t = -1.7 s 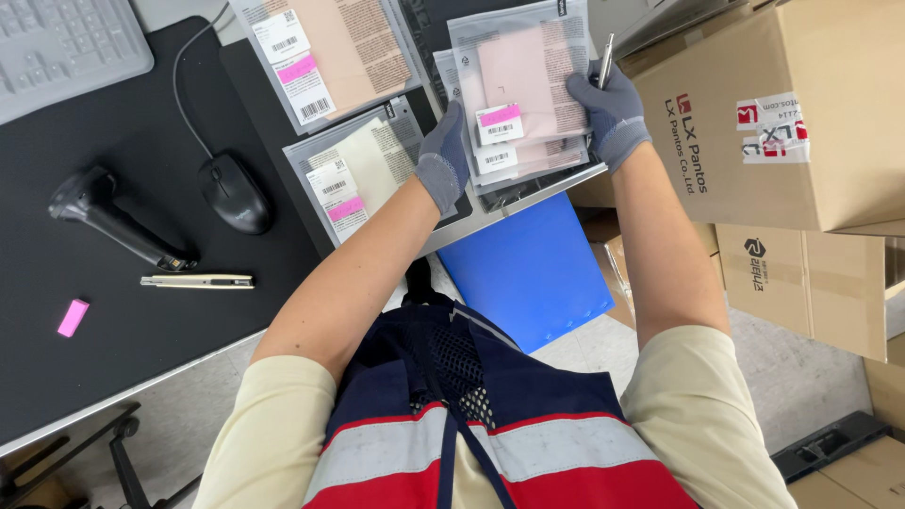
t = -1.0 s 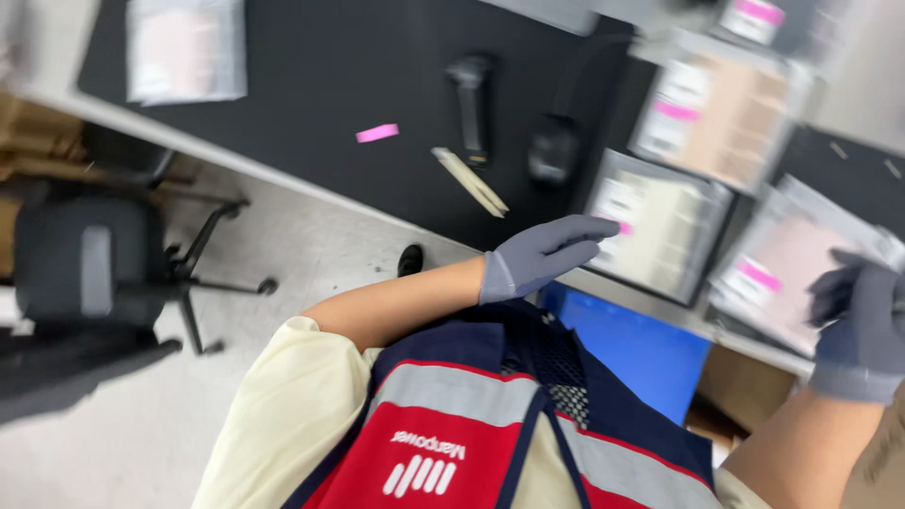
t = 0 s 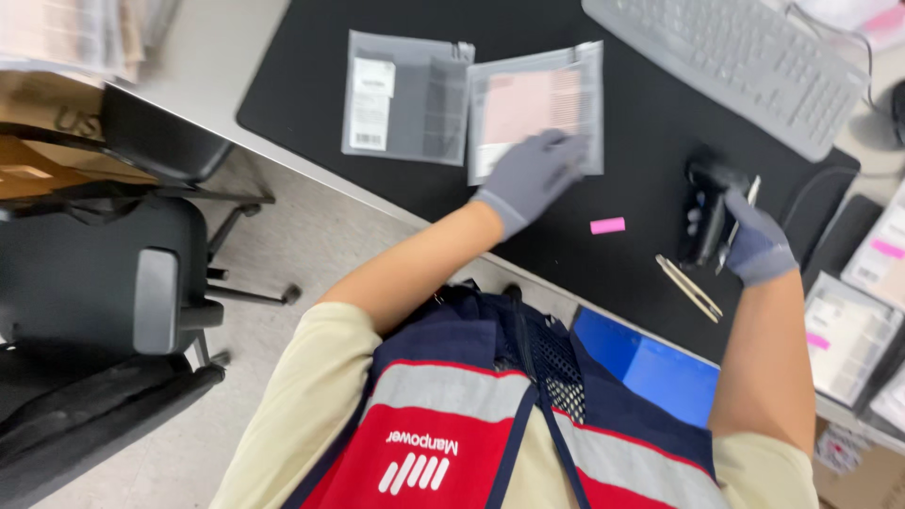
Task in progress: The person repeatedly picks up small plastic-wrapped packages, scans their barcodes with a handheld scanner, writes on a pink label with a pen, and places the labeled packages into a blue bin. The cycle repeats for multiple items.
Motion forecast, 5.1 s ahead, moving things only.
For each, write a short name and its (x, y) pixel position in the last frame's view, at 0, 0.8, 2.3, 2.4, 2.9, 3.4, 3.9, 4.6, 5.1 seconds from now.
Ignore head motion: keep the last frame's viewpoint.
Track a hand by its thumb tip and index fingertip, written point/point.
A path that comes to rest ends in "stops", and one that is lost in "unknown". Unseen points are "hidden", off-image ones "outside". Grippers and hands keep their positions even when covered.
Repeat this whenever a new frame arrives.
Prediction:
pink item in clear zip bag: (534, 113) (596, 103) (569, 137) stops
black handheld barcode scanner: (710, 201) (645, 181) (747, 204) stops
silver pen: (738, 223) (684, 155) (711, 272) (681, 269) (664, 256) (656, 256) (661, 260) (668, 261) (674, 261)
pink sticky label pad: (608, 225) (608, 225) (608, 225) (608, 225) (623, 218) (625, 217) (630, 220) stops
left hand: (564, 179)/(566, 150) (591, 210)/(608, 177) (601, 245)/(602, 209) (607, 242)/(606, 216) (602, 232)/(600, 222) stops
right hand: (734, 193)/(705, 197) (668, 154)/(638, 173) (687, 259)/(688, 257) (662, 257)/(663, 251) (629, 241)/(630, 241) (624, 241)/(628, 240) (629, 243)/(632, 243) (635, 242)/(638, 243) (642, 242)/(644, 244)

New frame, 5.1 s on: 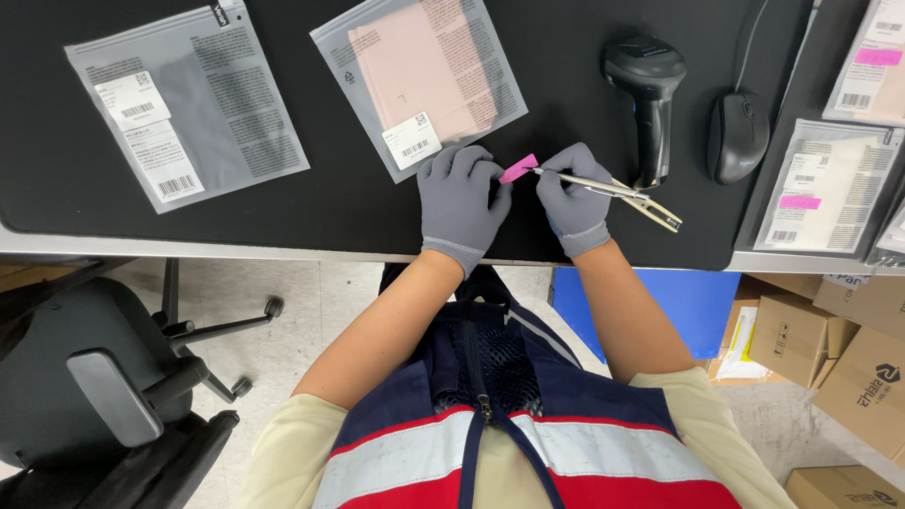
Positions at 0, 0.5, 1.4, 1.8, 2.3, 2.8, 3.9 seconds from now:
pink item in clear zip bag: (419, 76) (419, 76) (421, 71) (450, 61) (454, 65) (423, 68) outside
dark gray item in clear zip bag: (188, 105) (188, 105) (188, 105) (188, 105) (188, 105) (188, 105) (318, 136)
silver pen: (588, 182) (553, 183) (543, 144) (460, 104) (466, 103) (486, 51) outside
pink sticky label: hidden hidden (493, 141) (441, 125) (449, 125) (426, 128) (861, 105)
left hand: (504, 184)/(496, 176) (503, 186)/(495, 178) (469, 178)/(451, 162) (426, 167)/(411, 119) (431, 169)/(420, 119) (428, 183)/(420, 136) (377, 174)/(324, 138)
right hand: (549, 170)/(551, 173) (546, 174)/(554, 138) (505, 147)/(509, 149) (449, 121)/(468, 132) (451, 119)/(470, 129) (488, 62)/(501, 60) outside

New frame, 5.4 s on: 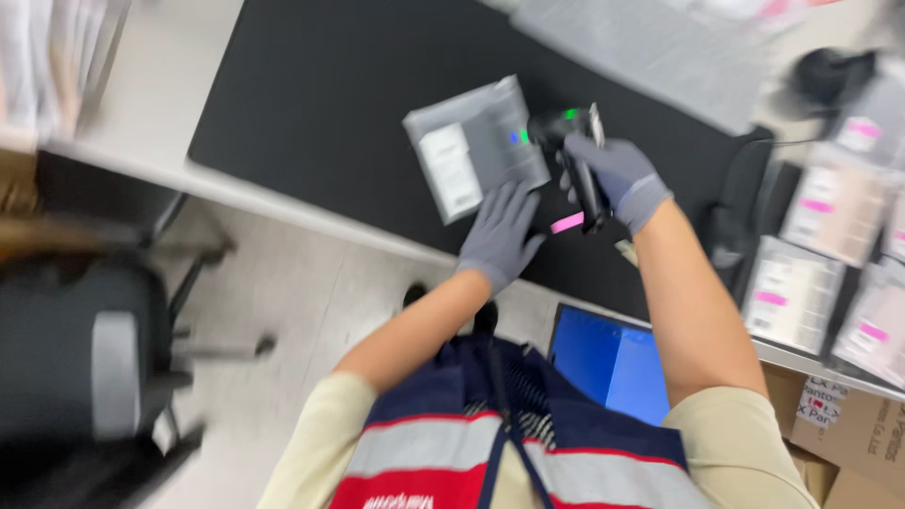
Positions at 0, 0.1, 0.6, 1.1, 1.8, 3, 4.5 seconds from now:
dark gray item in clear zip bag: (477, 148) (475, 145) (473, 111) (444, 110) (414, 154) (471, 145) (463, 149)
black handheld barcode scanner: (573, 156) (614, 161) (625, 153) stops
silver pen: (597, 130) (638, 137) (602, 149) (555, 123) (566, 161) (616, 164) (606, 238)
left hand: (540, 237)/(531, 194) (535, 231)/(526, 186) (475, 157)/(444, 121) (430, 135)/(363, 92) (406, 164)/(396, 163) (450, 169)/(414, 121) (528, 226)/(520, 202)
right hand: (576, 142)/(568, 163) (615, 143)/(607, 167) (609, 172)/(611, 144) (562, 166)/(556, 115) (565, 191)/(570, 170) (613, 164)/(599, 172) (571, 225)/(573, 219)

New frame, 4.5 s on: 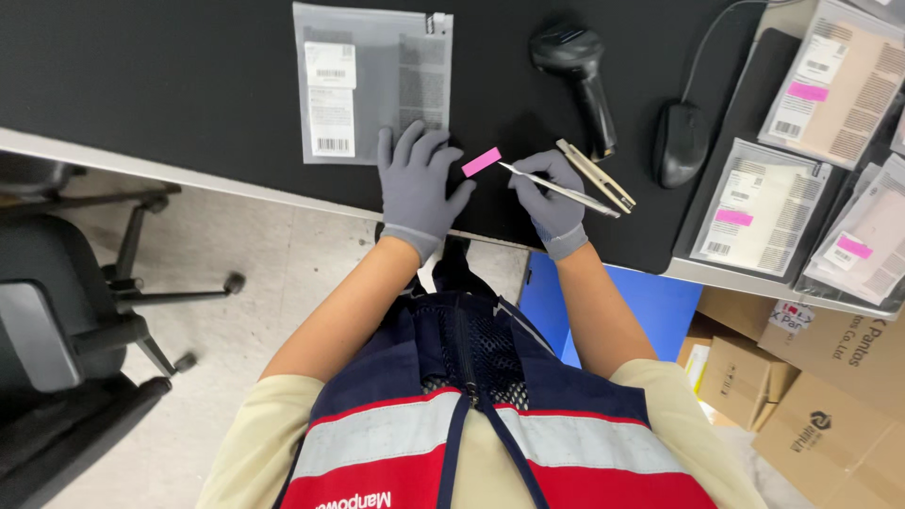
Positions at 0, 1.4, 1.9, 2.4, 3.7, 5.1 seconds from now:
dark gray item in clear zip bag: (373, 85) (378, 88) (378, 88) (378, 88) (378, 88) (475, 101)
silver pen: (559, 189) (546, 189) (548, 191) (555, 188) (511, 143) (551, 203)
pink sticky label pad: (481, 161) (487, 164) (488, 165) (487, 165) (479, 159) (526, 196)
left hand: (468, 179)/(455, 150) (469, 177)/(460, 171) (471, 179)/(461, 171) (470, 179)/(462, 170) (468, 178)/(458, 171) (452, 183)/(432, 129)
right hand: (518, 174)/(521, 167) (500, 176)/(501, 175) (507, 172)/(508, 172) (513, 168)/(514, 169) (484, 174)/(492, 147) (464, 126)/(471, 129)

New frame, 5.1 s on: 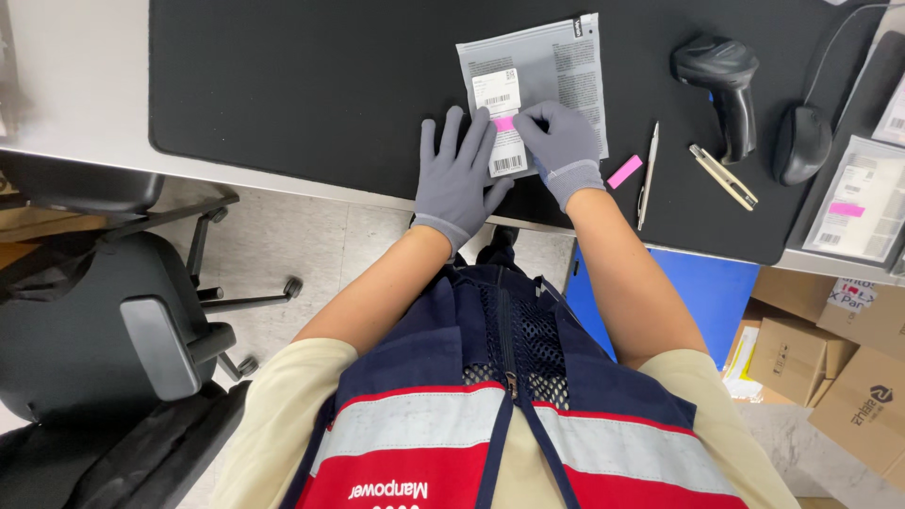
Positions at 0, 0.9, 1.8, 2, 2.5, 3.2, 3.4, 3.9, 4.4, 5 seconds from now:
dark gray item in clear zip bag: (533, 93) outside outside outside hidden hidden hidden hidden hidden hidden
black handheld barcode scanner: (723, 88) (723, 88) (723, 88) (723, 88) (723, 88) (723, 88) (723, 88) (723, 88) (628, 106) (642, 106)
pink sticky label: (505, 123) outside (880, 208) outside hidden hidden hidden hidden hidden hidden
stack of bagged pink items: hidden hidden hidden hidden hidden hidden (465, 248) (414, 158) (227, 235) (227, 235)
left hand: (507, 178)/(487, 124) (418, 145)/(398, 113) (418, 160)/(401, 130) (425, 160)/(409, 132) (206, 0)/outside outside (374, 129)/(310, 66) (257, 88)/(182, 33) (154, 37)/(146, 46) (105, 12)/outside
right hand: (519, 119)/(524, 122) outside outside outside (682, 89)/(655, 53) outside (484, 89)/(475, 44) (705, 129)/(729, 112) (621, 113)/(623, 120) (634, 111)/(636, 117)

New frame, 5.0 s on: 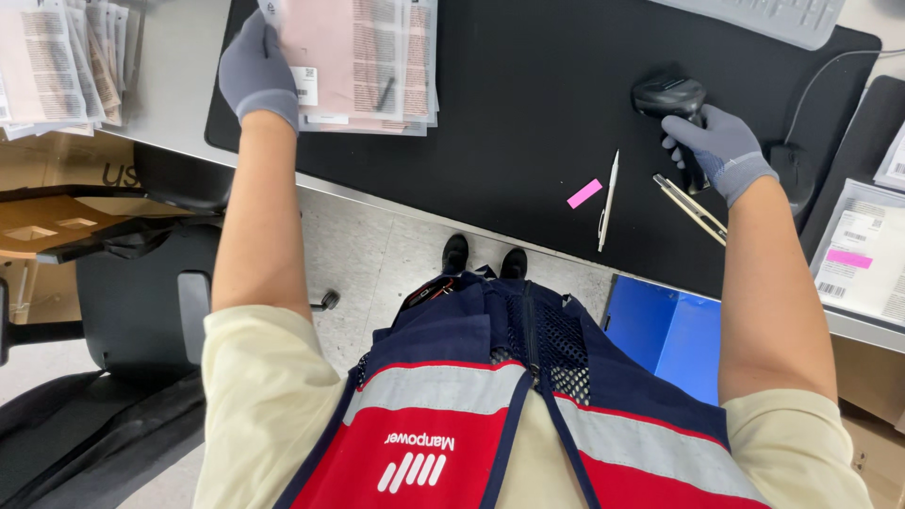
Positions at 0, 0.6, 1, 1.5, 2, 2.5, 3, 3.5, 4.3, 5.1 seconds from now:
black handheld barcode scanner: (676, 119) (688, 118) (610, 161) (721, 120) (700, 123) stops
silver pen: (608, 201) (608, 201) (608, 201) (608, 201) (583, 201) (604, 195) (629, 199) (624, 199) (609, 198) (628, 204)
pink sticky label pad: (584, 194) (584, 194) (584, 194) (584, 194) (584, 194) (584, 194) (563, 188) (587, 176) (584, 191) (576, 173)
pink item in clear zip bag: (337, 54) (558, 78) stops
left hand: (257, 19)/(257, 8) (514, 101)/(493, 71) (540, 199)/(545, 160) (536, 193)/(540, 156) (532, 187)/(510, 147) (533, 181)/(515, 141) (549, 194)/(547, 176) (556, 198)/(552, 178) (550, 202)/(548, 188) (562, 194)/(560, 183)
right hand: (668, 122)/(671, 131) (679, 115)/(679, 129) (613, 150)/(603, 170) (727, 119)/(745, 109) (585, 179)/(594, 150) (598, 176)/(590, 168) (619, 174)/(599, 183) (585, 191)/(588, 185) (577, 192)/(577, 181) (594, 195)/(593, 194)

